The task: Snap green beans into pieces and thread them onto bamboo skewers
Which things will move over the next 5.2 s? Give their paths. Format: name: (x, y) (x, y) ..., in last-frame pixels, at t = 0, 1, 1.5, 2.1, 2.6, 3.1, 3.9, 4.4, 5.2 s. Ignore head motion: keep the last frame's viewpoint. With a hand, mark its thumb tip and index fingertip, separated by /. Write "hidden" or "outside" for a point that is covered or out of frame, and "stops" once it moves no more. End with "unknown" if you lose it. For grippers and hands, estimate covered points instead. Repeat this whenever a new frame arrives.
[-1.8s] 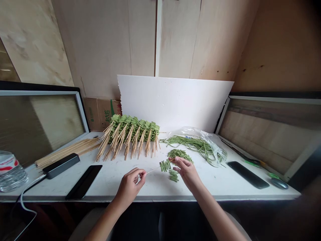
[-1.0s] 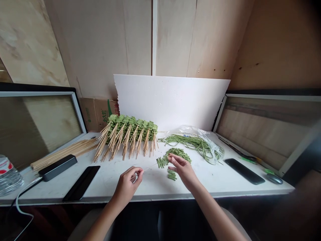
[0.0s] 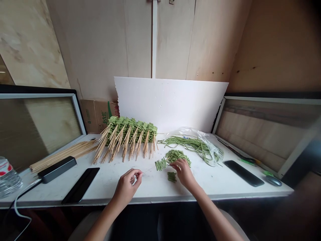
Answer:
right hand: (173, 164)/(169, 165) (176, 158)/(173, 159) (175, 158)/(172, 161) (175, 158)/(173, 159) (174, 160)/(171, 160) (170, 161)/(168, 160) (178, 158)/(178, 157) (176, 158)/(174, 156) (176, 159)/(175, 157)

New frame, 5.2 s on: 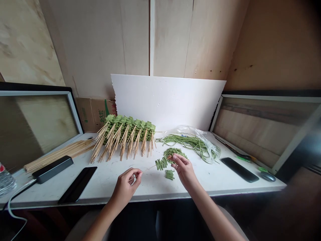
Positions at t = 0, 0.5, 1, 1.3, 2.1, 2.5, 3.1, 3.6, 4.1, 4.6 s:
short green bean piece: (170, 159) (172, 158) (171, 157) (170, 158) (165, 163) (166, 160) hidden hidden hidden hidden
short green bean piece: hidden hidden hidden hidden hidden (170, 171) (169, 171) (171, 161) (167, 160) (168, 160)
right hand: (174, 157)/(173, 155) (174, 158)/(173, 155) (174, 157)/(172, 155) (173, 157)/(170, 158) (170, 159)/(168, 160) (170, 159)/(167, 157) (171, 170)/(169, 171) (171, 161)/(170, 160) (173, 158)/(171, 155) (173, 157)/(171, 155)

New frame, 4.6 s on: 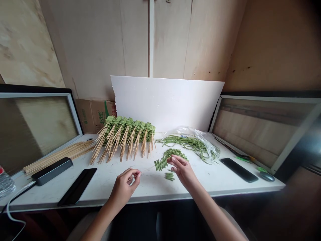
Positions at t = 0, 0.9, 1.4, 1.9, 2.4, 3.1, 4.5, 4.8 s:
short green bean piece: hidden hidden hidden hidden (169, 173) (169, 172) (169, 160) (169, 160)
right hand: (173, 158)/(171, 156) (174, 159)/(173, 156) (172, 160)/(171, 158) (173, 158)/(170, 158) (171, 160)/(168, 157) (173, 170)/(171, 172) (174, 157)/(171, 157) (174, 158)/(171, 156)

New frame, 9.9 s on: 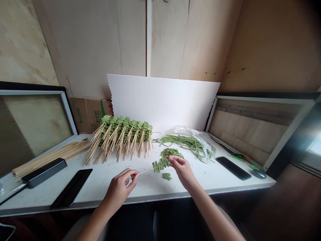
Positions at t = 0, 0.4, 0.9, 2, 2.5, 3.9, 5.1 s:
right hand: (170, 158)/(168, 159) (167, 161)/(165, 162) (167, 161)/(166, 158) (170, 159)/(172, 158) (169, 160)/(168, 156) (170, 157)/(168, 158) (167, 172)/(166, 175)

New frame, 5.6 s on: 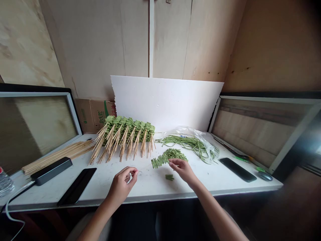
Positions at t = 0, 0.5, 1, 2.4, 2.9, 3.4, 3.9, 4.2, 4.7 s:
bamboo skewer with green bean pieces: (155, 163) (158, 165) (158, 166) (156, 163) (157, 164) (156, 162) (122, 131) (111, 122) (108, 119)
short green bean piece: hidden hidden (169, 176) (168, 175) (171, 161) (171, 158) hidden hidden hidden
left hand: (136, 173)/(137, 174) (138, 175)/(139, 176) (138, 175)/(139, 176) (136, 173)/(137, 174) (136, 174)/(137, 175) (137, 172)/(137, 174) (118, 149)/(119, 150) (110, 131)/(110, 133) (104, 122)/(101, 120)
right hand: (170, 163)/(168, 161) (174, 157)/(171, 157) (173, 159)/(170, 159) (169, 174)/(168, 176) (171, 160)/(170, 162) (173, 157)/(171, 159) (167, 162)/(167, 165) (176, 170)/(175, 170) (178, 173)/(177, 173)

